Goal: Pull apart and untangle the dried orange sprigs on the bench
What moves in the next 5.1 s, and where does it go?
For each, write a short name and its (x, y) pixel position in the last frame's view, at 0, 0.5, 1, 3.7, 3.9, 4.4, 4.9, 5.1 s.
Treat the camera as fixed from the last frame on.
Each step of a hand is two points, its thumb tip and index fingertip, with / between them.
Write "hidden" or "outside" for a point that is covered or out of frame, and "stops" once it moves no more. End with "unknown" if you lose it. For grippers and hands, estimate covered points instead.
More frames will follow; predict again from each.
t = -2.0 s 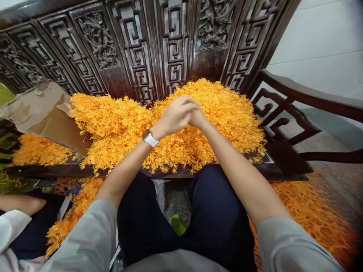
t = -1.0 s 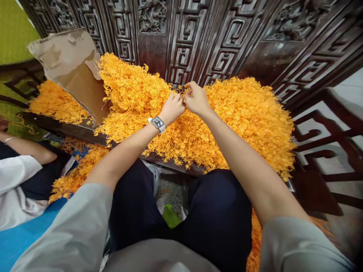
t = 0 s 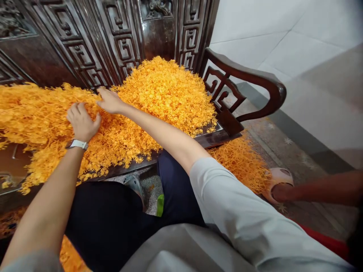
dried orange flower sprig: hidden (85, 96) (92, 63) (122, 83) (112, 74) (114, 87) (77, 77) (85, 80)
left hand: (100, 115)/(86, 103) (105, 120)/(73, 97) (99, 119)/(56, 99) (120, 81)/(121, 91) (120, 82)/(118, 90) (114, 72)/(117, 99) (47, 55)/(75, 97) (61, 58)/(81, 93)
right hand: (96, 103)/(94, 99) (91, 89)/(96, 94) (97, 16)/(99, 37) (113, 62)/(129, 87) (112, 63)/(123, 86) (108, 55)/(121, 91) (143, 23)/(142, 64) (149, 33)/(148, 58)

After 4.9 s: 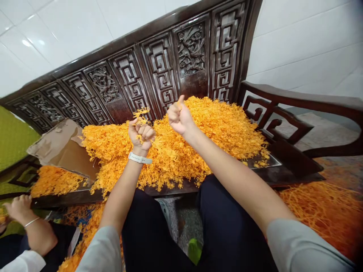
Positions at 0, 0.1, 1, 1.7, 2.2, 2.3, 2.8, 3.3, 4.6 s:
dried orange flower sprig: (141, 121) (145, 122) (164, 122) (162, 128) (153, 124) (154, 124) (148, 124) (166, 123) (172, 120)
left hand: (132, 113)/(137, 132) (136, 113)/(141, 129) (169, 121)/(166, 131) (165, 124)/(160, 130) (158, 118)/(159, 125) (158, 117)/(159, 124) (144, 119)/(143, 124) (174, 123)/(169, 134) (171, 115)/(170, 116)
right hand: (183, 88)/(180, 110) (187, 90)/(185, 104) (164, 107)/(171, 120) (158, 112)/(168, 124) (168, 113)/(175, 112) (167, 113)/(171, 121) (154, 115)/(165, 123) (166, 112)/(171, 116) (172, 115)/(177, 119)

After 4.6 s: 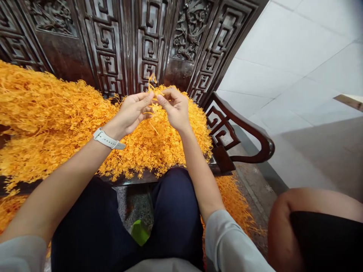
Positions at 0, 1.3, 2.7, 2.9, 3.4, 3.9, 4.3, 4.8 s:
dried orange flower sprig: (153, 98) (135, 94) (142, 88) (146, 89) (164, 109) (160, 109) stops
left hand: (154, 90)/(151, 92) (141, 98)/(137, 95) (143, 88)/(141, 99) (151, 94)/(148, 100) (165, 114)/(158, 121) (168, 106)/(158, 112) (166, 100)/(159, 113) (165, 103)/(157, 113)
right hand: (156, 91)/(160, 99) (143, 105)/(153, 115) (180, 95)/(180, 94) (175, 93)/(166, 99) (183, 88)/(169, 97) (169, 95)/(159, 101) (174, 89)/(165, 109) (165, 90)/(162, 107)

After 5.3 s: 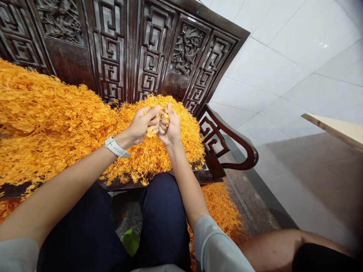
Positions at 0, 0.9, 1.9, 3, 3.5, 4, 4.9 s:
dried orange flower sprig: (157, 123) (149, 119) (145, 110) (152, 117) (159, 122) (113, 92) (146, 124)
left hand: (163, 105)/(154, 118) (159, 97)/(153, 115) (159, 113)/(147, 114) (157, 127)/(160, 109) (159, 124)/(146, 129) (116, 77)/(116, 93) (151, 132)/(145, 131)
right hand: (169, 100)/(165, 114) (183, 101)/(175, 117) (172, 112)/(172, 110) (149, 123)/(151, 127) (166, 119)/(167, 120) (155, 116)/(155, 112) (167, 112)/(166, 112)

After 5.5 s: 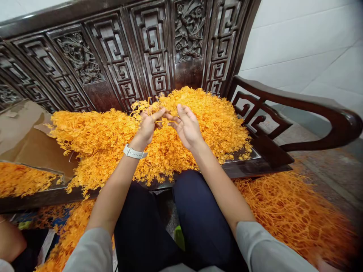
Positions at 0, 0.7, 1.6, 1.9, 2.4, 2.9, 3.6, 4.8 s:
dried orange flower sprig: (146, 113) (150, 111) (107, 85) (130, 107) (152, 123) (129, 119) (147, 126) (139, 122)
left hand: (167, 107)/(165, 112) (166, 111)/(163, 121) (104, 99)/(113, 109) (128, 105)/(131, 113) (161, 131)/(157, 135) (140, 117)/(138, 121) (161, 137)/(155, 139) (153, 120)/(145, 131)
right hand: (177, 106)/(177, 109) (187, 101)/(181, 124) (149, 160)/(169, 160) (161, 117)/(157, 125) (180, 108)/(175, 117) (189, 109)/(191, 132) (161, 126)/(161, 136) (159, 127)/(164, 137)

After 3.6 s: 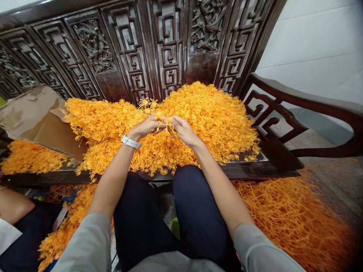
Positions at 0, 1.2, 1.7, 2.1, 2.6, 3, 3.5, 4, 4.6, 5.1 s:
dried orange flower sprig: (156, 117) (148, 112) (137, 107) (165, 110) (157, 107) (155, 102) (168, 110) (144, 106) (152, 111) (151, 116)
left hand: (168, 128)/(162, 131) (161, 111)/(153, 122) (139, 101)/(138, 109) (184, 106)/(179, 111) (171, 104)/(161, 110) (163, 97)/(163, 98) (172, 110)/(168, 108) (162, 111)/(159, 108) (174, 120)/(167, 125) (171, 116)/(162, 122)
right hand: (170, 117)/(168, 128) (168, 118)/(171, 129) (195, 104)/(191, 121) (182, 106)/(183, 113) (207, 102)/(201, 112) (175, 113)/(173, 109) (173, 118)/(179, 126) (180, 116)/(188, 106) (179, 117)/(179, 123) (183, 114)/(187, 106)

